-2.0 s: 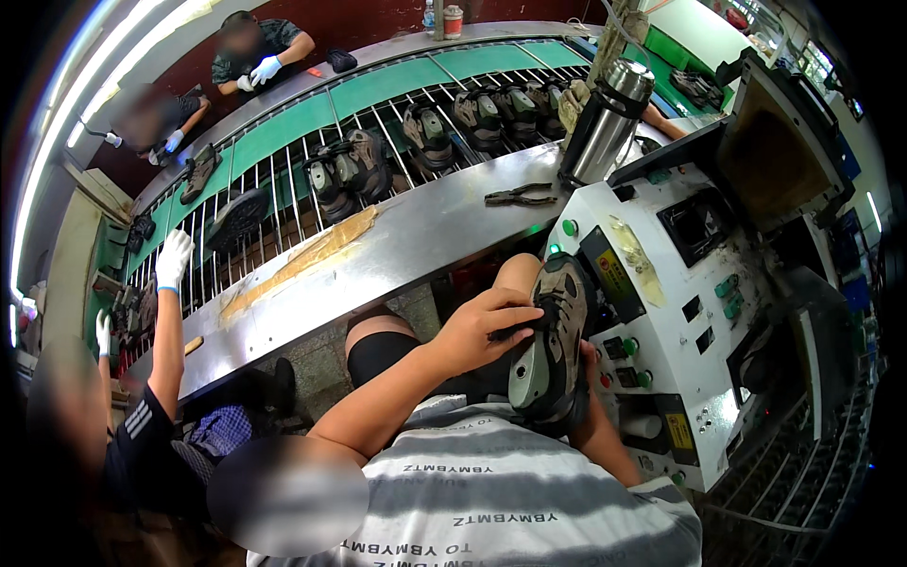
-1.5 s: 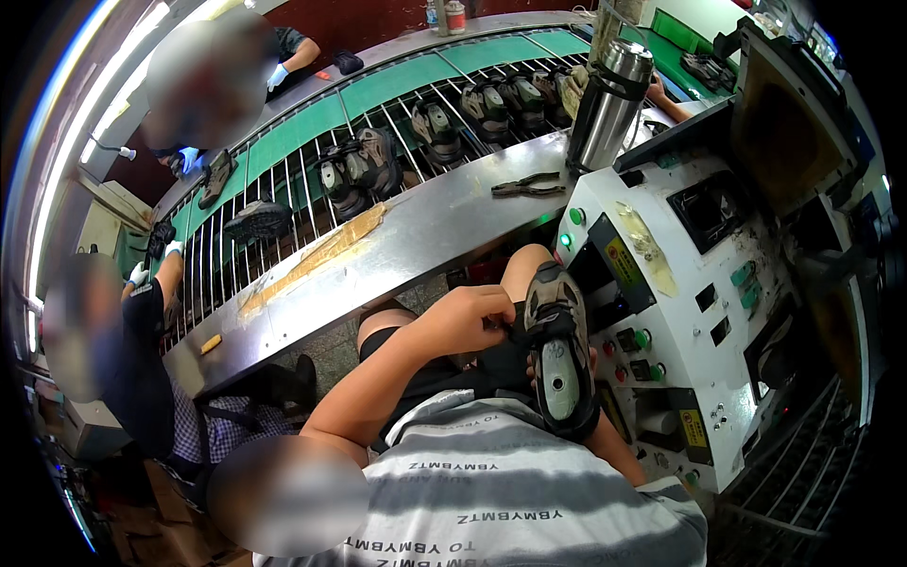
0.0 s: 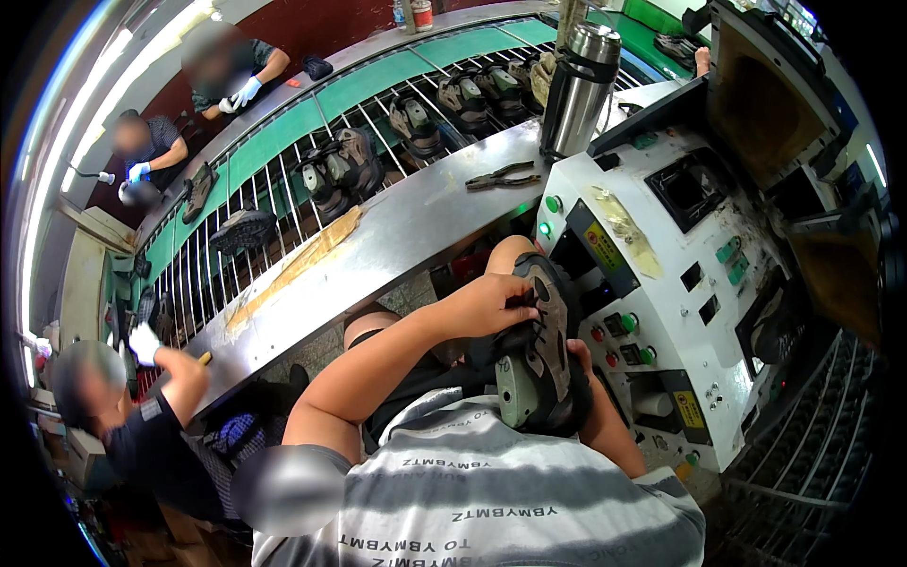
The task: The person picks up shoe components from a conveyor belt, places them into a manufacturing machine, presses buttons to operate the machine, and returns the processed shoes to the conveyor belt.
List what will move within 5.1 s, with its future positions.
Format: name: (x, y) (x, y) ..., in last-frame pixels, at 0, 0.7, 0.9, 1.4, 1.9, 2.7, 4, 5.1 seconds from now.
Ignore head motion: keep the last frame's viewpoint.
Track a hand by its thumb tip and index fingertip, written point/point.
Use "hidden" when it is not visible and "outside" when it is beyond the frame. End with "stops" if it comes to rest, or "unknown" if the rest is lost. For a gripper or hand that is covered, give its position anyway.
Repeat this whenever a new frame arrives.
brown hiking shoe on green last: (539, 343) (708, 228) (717, 192) (699, 187) (697, 178) hidden hidden hidden
brown hiking shoe on green last: (778, 323) (778, 323) (778, 320) (777, 313) (776, 306) (797, 325) (294, 273) (293, 201)
left hand: (531, 315)/(530, 303) (398, 251)/(393, 258) (393, 252)/(389, 261) (392, 253)/(390, 260) (510, 228)/(501, 220) (392, 301)/(401, 298) (317, 304)/(283, 298) (278, 232)/(256, 215)
right hand: (571, 337)/(525, 329) (730, 227)/(719, 225) (733, 169)/(745, 178) (705, 163)/(725, 175) (756, 311)/(778, 302) (785, 316)/(802, 344) (459, 303)/(459, 276) (464, 265)/(482, 254)

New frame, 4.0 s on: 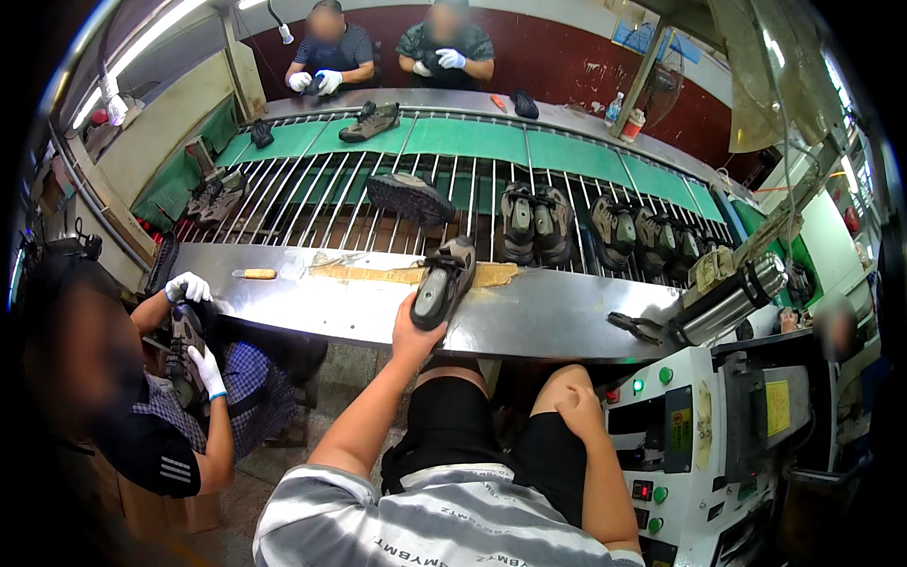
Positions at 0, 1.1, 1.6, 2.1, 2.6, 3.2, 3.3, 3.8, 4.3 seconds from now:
brown hiking shoe on green last: (444, 282) (481, 216) stops
brown hiking shoe on green last: (411, 198) (411, 198) (424, 182) (367, 260) (572, 381) (720, 561) (737, 562) (749, 536) (755, 540)
left hand: (442, 324)/(415, 294) (436, 228)/(429, 198) (404, 201)/(419, 170) (329, 253)/(349, 260) (520, 400)/(571, 404) (602, 475)/(598, 470) (606, 472)/(601, 468) (612, 467)/(606, 465) (608, 492)/(605, 488)
right hand: (559, 406)/(571, 385) (571, 374)/(586, 374) (570, 371)/(585, 373) (568, 369)/(583, 370) (586, 428)/(558, 382) outside outside (757, 525)/(770, 533) outside

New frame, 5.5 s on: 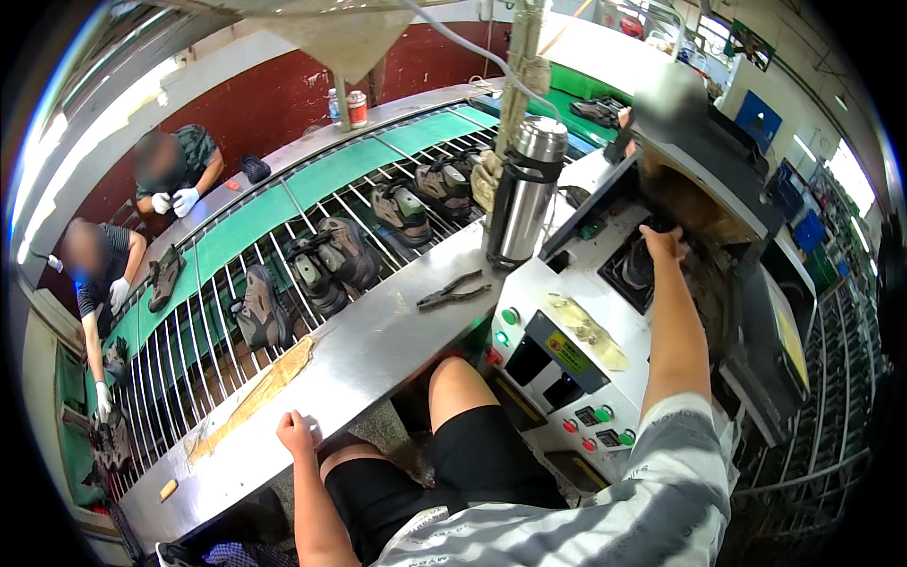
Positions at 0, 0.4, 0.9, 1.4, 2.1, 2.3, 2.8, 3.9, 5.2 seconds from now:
brown hiking shoe on green last: (645, 257) (664, 236) (565, 294) (236, 438) (239, 356) (233, 339) (255, 306) stops
brown hiking shoe on green last: (116, 356) (116, 356) (116, 356) (116, 356) (116, 356) (116, 356) (116, 356) (116, 356) (131, 332)
left hand: (295, 412)/(300, 423) (300, 404)/(305, 416) (381, 403)/(373, 382) (241, 461)/(234, 458) (253, 367)/(230, 372) (242, 343)/(221, 346) (266, 357)/(244, 356) (312, 390)/(298, 379) (146, 348)/(128, 366)
right hand: (644, 229)/(681, 229) (644, 248)/(689, 251) (547, 340)/(560, 309) (399, 394)/(388, 368) (632, 255)/(639, 243) (675, 254)/(688, 255) (672, 249)/(681, 251) (552, 255)/(550, 241) (355, 420)/(343, 408)

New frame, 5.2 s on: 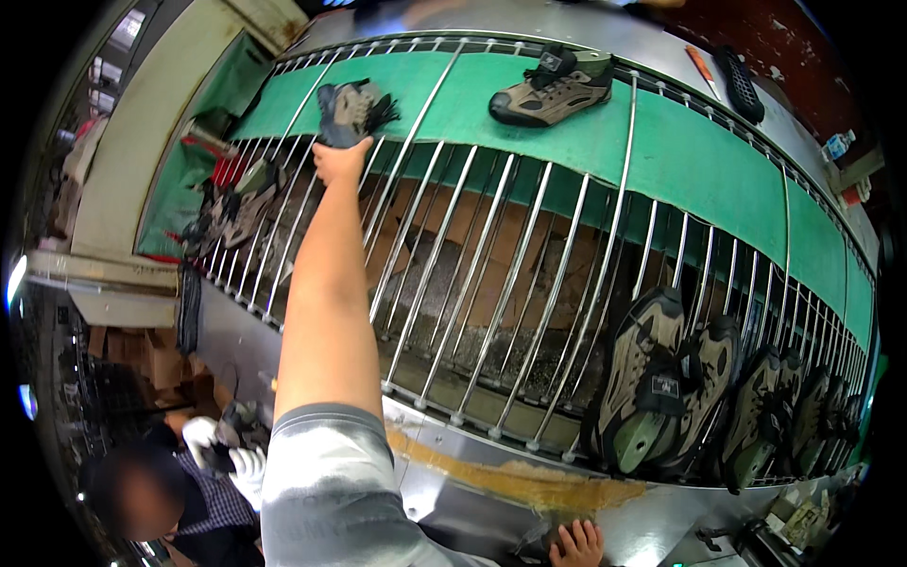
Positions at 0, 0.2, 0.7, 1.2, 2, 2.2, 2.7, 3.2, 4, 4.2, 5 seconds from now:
brown hiking shoe on green last: (351, 113) (360, 107) (375, 216) outside outside outside outside outside outside outside hidden
left hand: (367, 142)/(314, 144) (368, 139)/(322, 132) (337, 256)/(341, 245) outside outside (638, 560)/(640, 557) (604, 513)/(602, 512) (603, 511)/(602, 512) (687, 560)/(689, 553) (665, 547)/(665, 544) outside/(623, 562)
right hand: (555, 544)/(561, 528) (550, 547)/(556, 532) (549, 540)/(554, 523) (597, 557)/(582, 542) outside outside unknown

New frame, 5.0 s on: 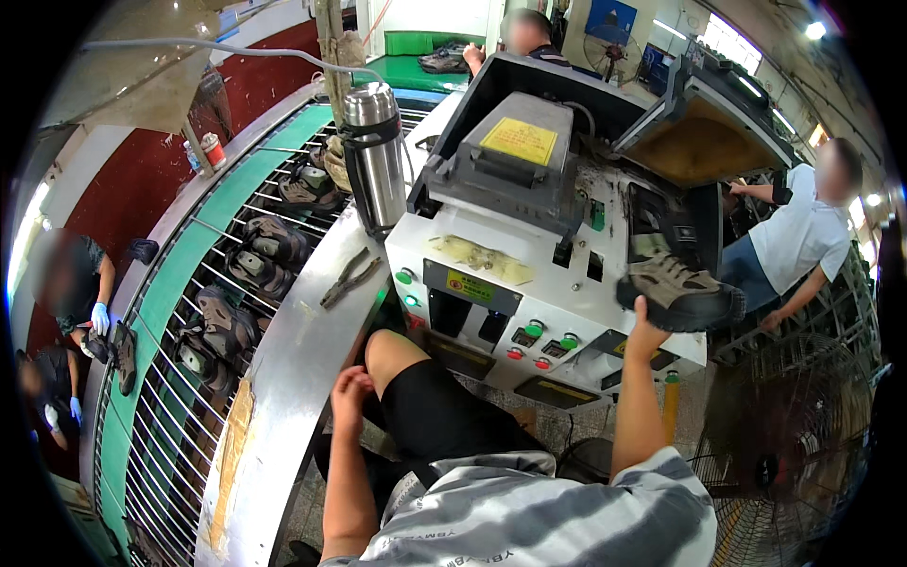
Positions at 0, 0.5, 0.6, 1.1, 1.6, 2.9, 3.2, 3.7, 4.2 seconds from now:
brown hiking shoe on green last: (680, 293) (264, 351) (244, 376) (214, 409) (199, 364) stops
brown hiking shoe on green last: (123, 356) (123, 356) (123, 356) (123, 356) (123, 356) (123, 356) (132, 405) (134, 415) (273, 402)
left hand: (358, 376)/(361, 368) (262, 417)/(253, 379) (249, 431)/(244, 409) (226, 425)/(207, 431) (205, 370)/(190, 379) (167, 391)/(150, 390) (141, 393)/(134, 393) (128, 431)/(130, 430) (292, 447)/(301, 411)
right hand: (639, 296)/(665, 292) (381, 388)/(365, 359) (387, 349)/(376, 327) (412, 337)/(413, 334) (384, 314)/(398, 286) (308, 383)/(305, 381) (320, 393)/(316, 389) (312, 395)/(312, 391) (318, 384)/(281, 393)

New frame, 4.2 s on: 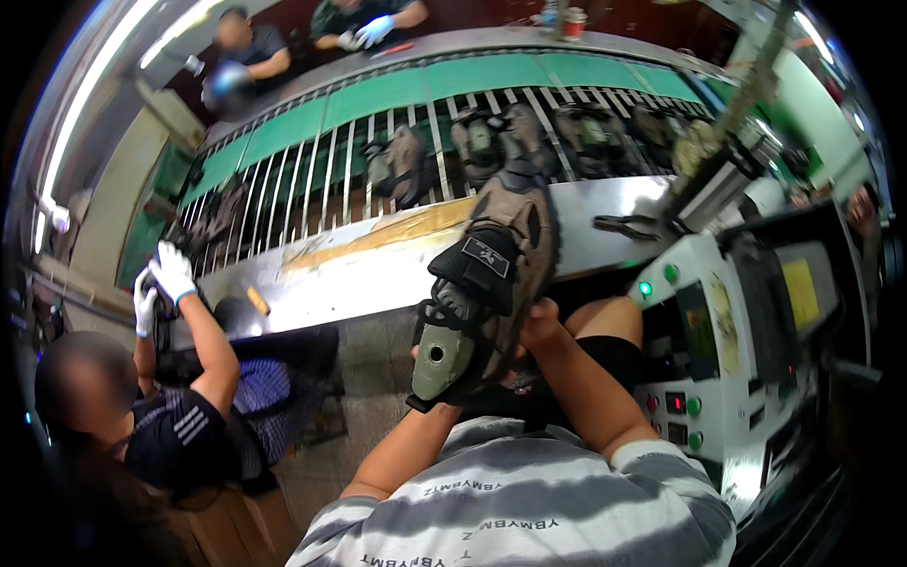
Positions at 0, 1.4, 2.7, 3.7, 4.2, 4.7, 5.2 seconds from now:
brown hiking shoe on green last: (489, 283) (659, 398) (774, 463) (779, 414) (766, 391) (766, 380) (763, 395)
left hand: (457, 333)/(496, 311) (674, 427)/(675, 400) (611, 320)/(611, 322) (771, 468)/(799, 456) (770, 462)/(797, 448) stops
right hand: (539, 308)/(494, 279) (693, 436)/(696, 396) (802, 429)/(815, 444) (695, 458)/(700, 460) (658, 459)/(659, 461) (664, 450)/(665, 451) (665, 447)/(666, 448)

